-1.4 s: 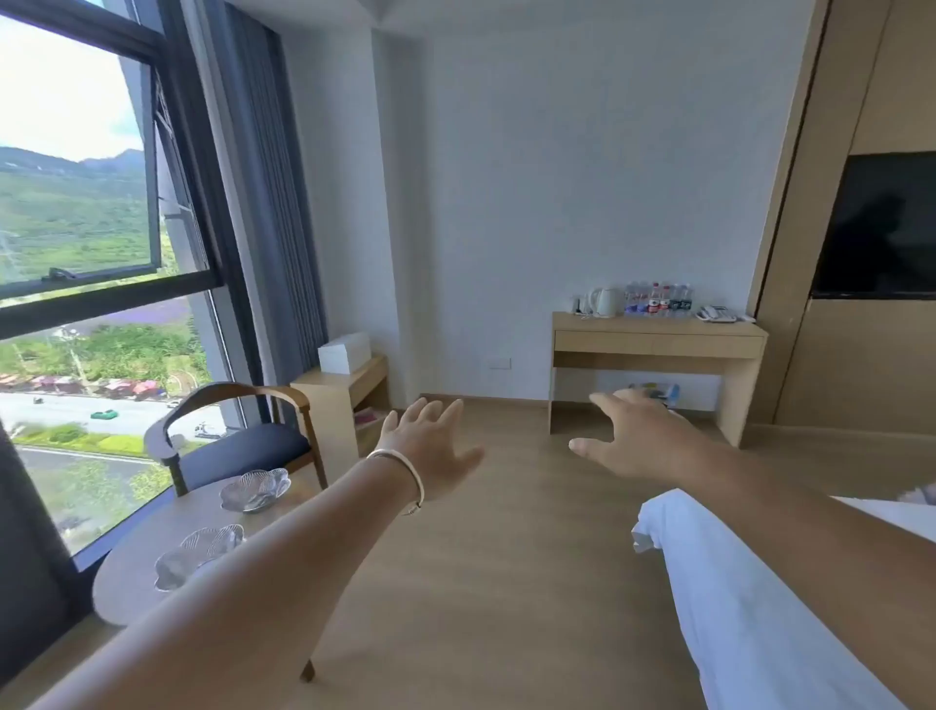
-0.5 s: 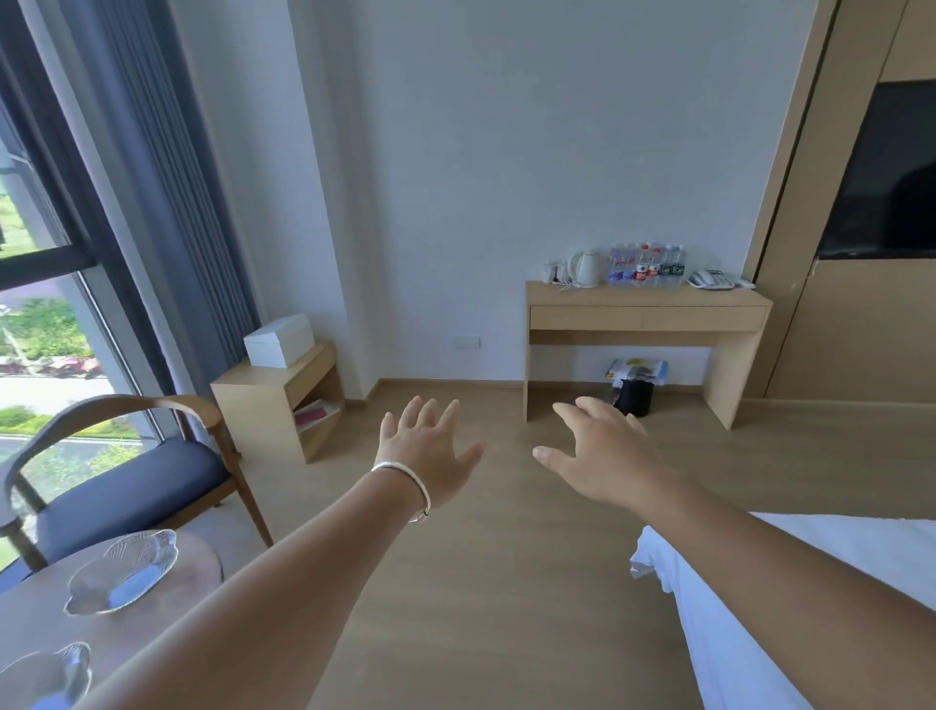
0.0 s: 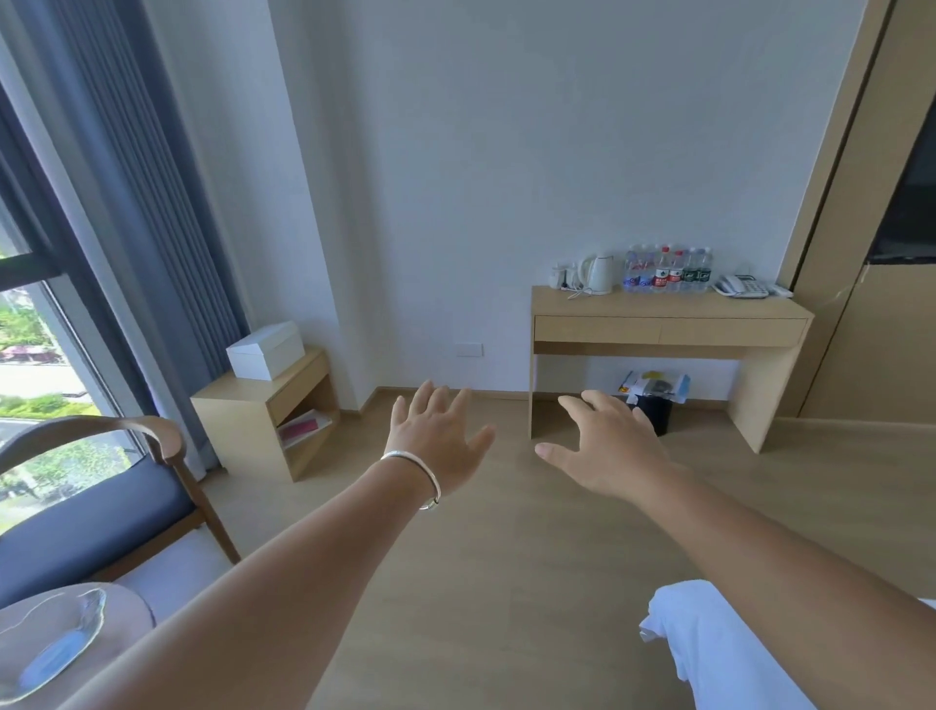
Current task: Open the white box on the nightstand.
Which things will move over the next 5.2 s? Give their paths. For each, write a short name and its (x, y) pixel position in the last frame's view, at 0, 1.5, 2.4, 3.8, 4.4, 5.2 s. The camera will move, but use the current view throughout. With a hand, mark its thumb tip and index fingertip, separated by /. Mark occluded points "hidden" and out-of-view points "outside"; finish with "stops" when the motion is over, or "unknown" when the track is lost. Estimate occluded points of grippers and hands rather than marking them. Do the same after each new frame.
left hand: (488, 422)/(467, 381) (495, 264)/(487, 248) (497, 235)/(492, 224) (334, 251)/(319, 241) (265, 273)/(248, 265) (247, 311)/(231, 314)
right hand: (538, 441)/(564, 392) (513, 263)/(524, 247) (510, 235)/(517, 225) (348, 245)/(340, 238) (285, 262)/(277, 256) (266, 301)/(260, 301)

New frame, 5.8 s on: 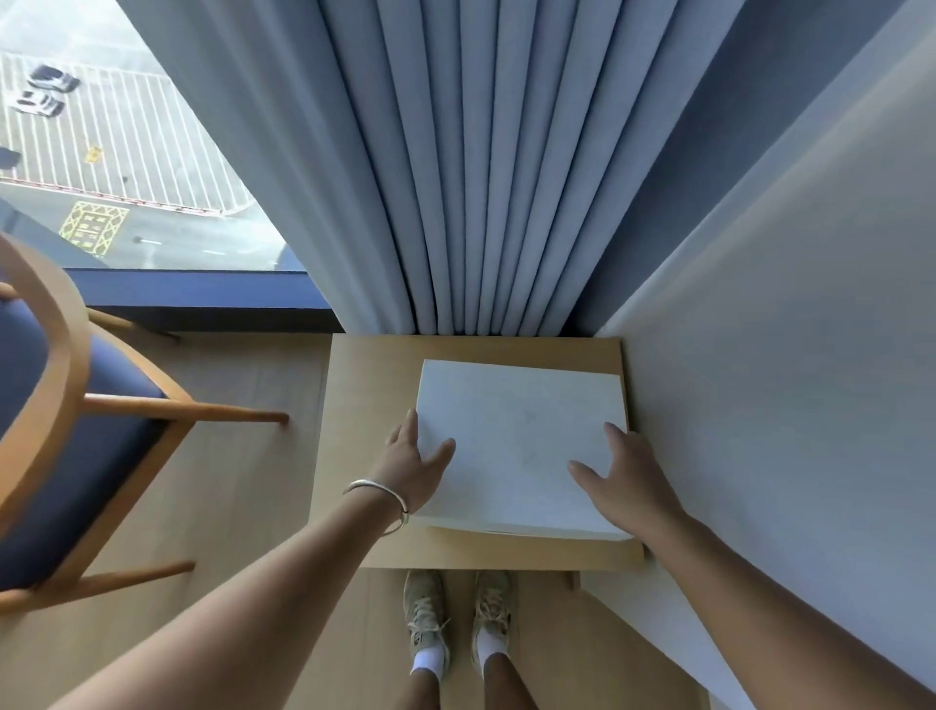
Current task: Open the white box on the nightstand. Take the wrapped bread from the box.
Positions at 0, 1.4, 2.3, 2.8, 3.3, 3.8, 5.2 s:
white box lid: (519, 447) (478, 385) (326, 458) (344, 395) (340, 410) stops
wrapped bread: hidden hidden (435, 481) (435, 481) (435, 481) (435, 481) (445, 457)
left hand: (452, 439)/(412, 407) (352, 385)/(328, 398) (266, 511)/(288, 537) (321, 473)/(273, 473) (320, 431)/(272, 385) (432, 419)/(403, 346) (452, 434)/(470, 399)
right hand: (571, 458)/(610, 418) (494, 356)/(548, 307) (284, 429)/(277, 373) (325, 464)/(310, 419) (379, 408)/(381, 347) (521, 432)/(552, 356) (486, 503)/(512, 442)

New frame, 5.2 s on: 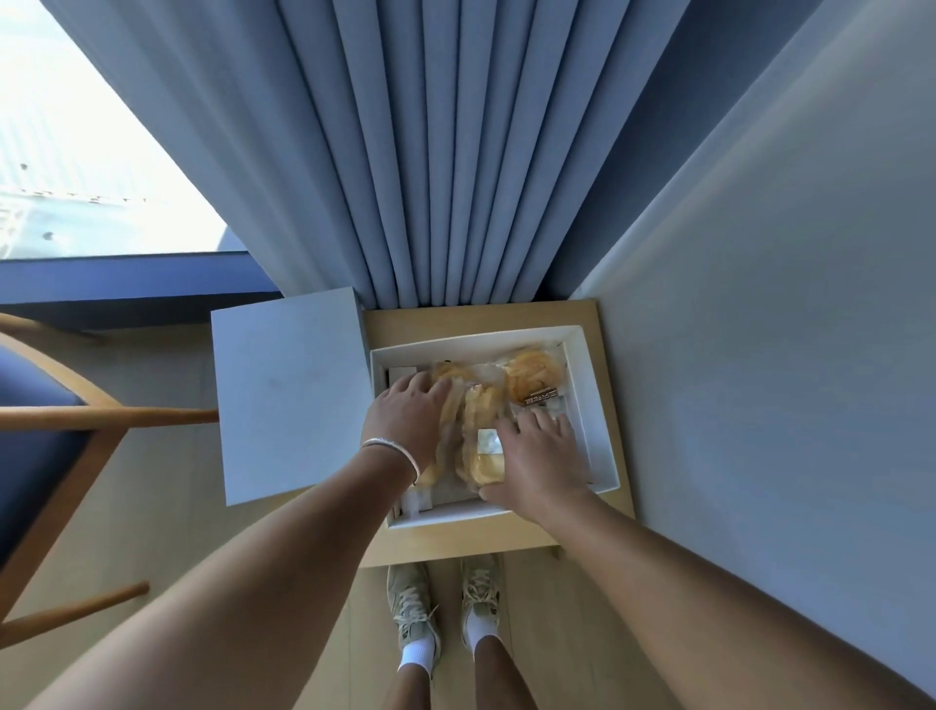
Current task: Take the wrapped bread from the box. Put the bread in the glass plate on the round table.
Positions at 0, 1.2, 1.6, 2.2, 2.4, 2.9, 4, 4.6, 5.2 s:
wrapped bread: (426, 439) outside hidden hidden hidden hidden hidden hidden hidden
wrapped bread: (488, 458) outside hidden hidden hidden hidden hidden hidden outside
left hand: (432, 414)/(449, 373) outside unknown
right hand: (476, 485)/(498, 416) outside unknown

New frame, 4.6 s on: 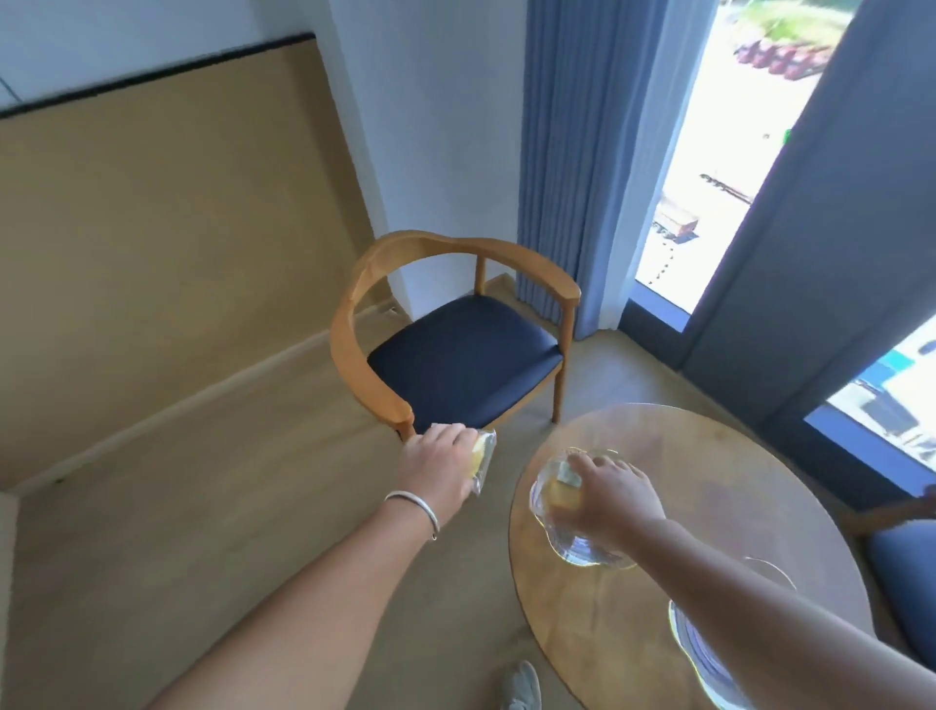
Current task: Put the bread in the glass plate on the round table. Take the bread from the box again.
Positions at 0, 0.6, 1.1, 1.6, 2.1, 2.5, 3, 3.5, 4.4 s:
wrapped bread: (474, 457) (595, 459) (574, 498) (568, 504) (589, 519) (589, 519) hidden hidden hidden
wrapped bread: (560, 493) (641, 506) (600, 518) (596, 522) (614, 503) hidden hidden hidden hidden
left hand: (474, 479)/(473, 434) (584, 475)/(604, 444) (572, 505)/(586, 489) (575, 537)/(595, 494) (648, 461)/(673, 413) (919, 633)/outside unknown
right hand: (543, 510)/(565, 457) (618, 526)/(653, 492) (584, 532)/(612, 508) (577, 536)/(616, 498) (655, 492)/(712, 465) outside unknown

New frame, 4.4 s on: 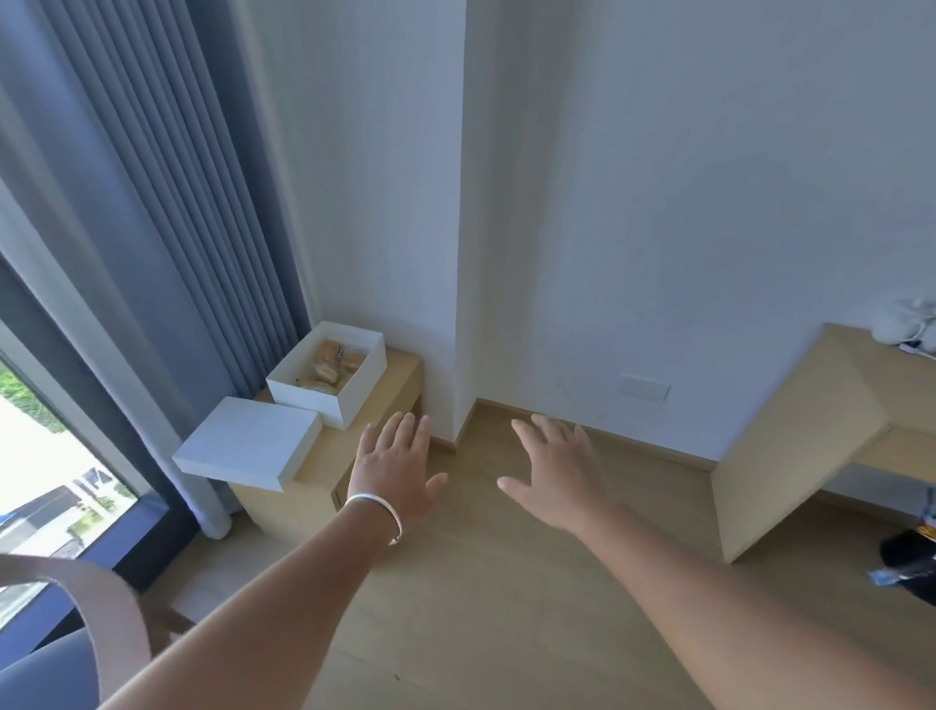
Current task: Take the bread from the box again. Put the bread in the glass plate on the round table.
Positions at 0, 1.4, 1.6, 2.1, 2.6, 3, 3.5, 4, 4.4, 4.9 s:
wrapped bread: hidden hidden (323, 386) (323, 386) (323, 386) (319, 390) (285, 347) (213, 330) (249, 446) (359, 651)
wrapped bread: hidden (353, 354) (353, 354) (353, 354) (353, 354) (349, 357) (316, 322) (227, 296) (213, 393) (282, 585)
left hand: (446, 465)/(424, 409) (340, 291)/(319, 271) (319, 295)/(295, 281) (308, 330)/(278, 325) (327, 365)/(302, 362) (322, 388)/(308, 381) (295, 353)/(278, 342) (224, 333)/(178, 326) (264, 435)/(203, 462) (366, 622)/(333, 709)
right hand: (498, 473)/(517, 414) (372, 271)/(366, 251) (346, 276)/(337, 258) (331, 321)/(312, 311) (346, 354)/(325, 346) (359, 362)/(330, 359) (327, 331)/(303, 323) (236, 309)/(204, 301) (234, 407)/(170, 414) (286, 593)/(236, 660)

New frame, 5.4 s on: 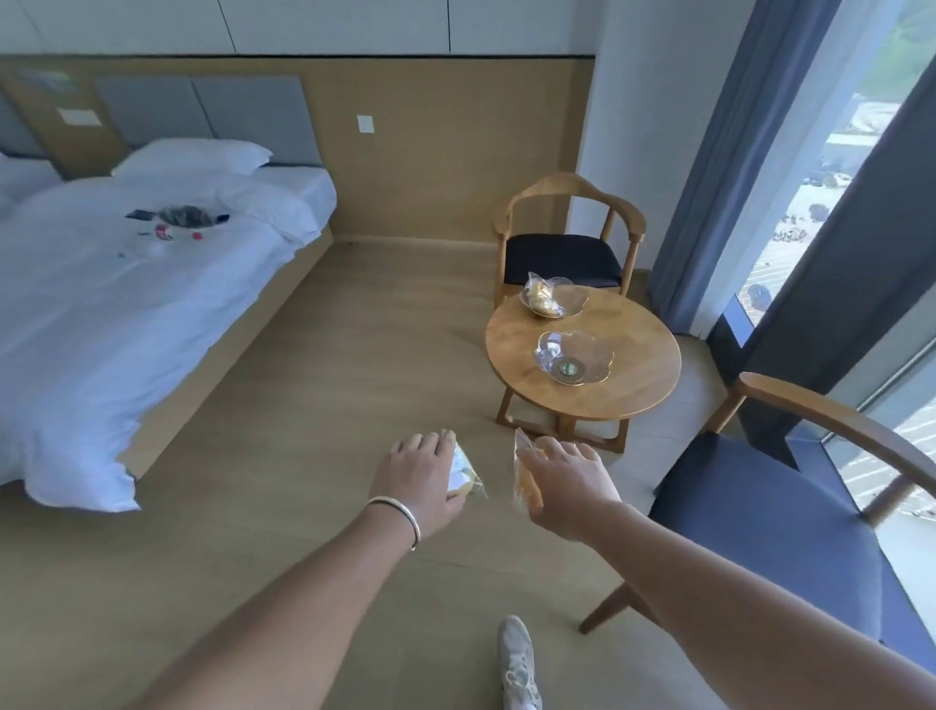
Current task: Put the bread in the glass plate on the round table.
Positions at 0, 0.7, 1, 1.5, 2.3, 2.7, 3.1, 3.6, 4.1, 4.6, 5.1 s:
wrapped bread: (458, 471) (465, 323) (446, 292) (414, 241) (470, 206) (528, 203) (564, 228) (571, 262) (564, 284) stops
wrapped bread: (528, 477) (517, 326) (491, 297) (454, 244) (500, 220) (547, 225) (575, 254) (572, 279) (570, 296) stops
left hand: (466, 485)/(449, 426) (470, 329)/(458, 295) (450, 298)/(442, 269) (415, 245)/(412, 223) (471, 208)/(474, 193) (528, 207)/(540, 193) (562, 232)/(584, 223) (562, 269)/(590, 259) (551, 290)/(579, 283) (561, 276)/(584, 270) (603, 191)/(629, 177)
right hand: (532, 494)/(517, 440) (518, 340)/(508, 305) (491, 310)/(485, 284) (452, 251)/(452, 234) (496, 225)/(505, 212) (539, 227)/(555, 220) (564, 252)/(587, 251) (559, 278)/(590, 276) (559, 297)/(580, 288) (559, 283)/(586, 276) (601, 205)/(631, 200)

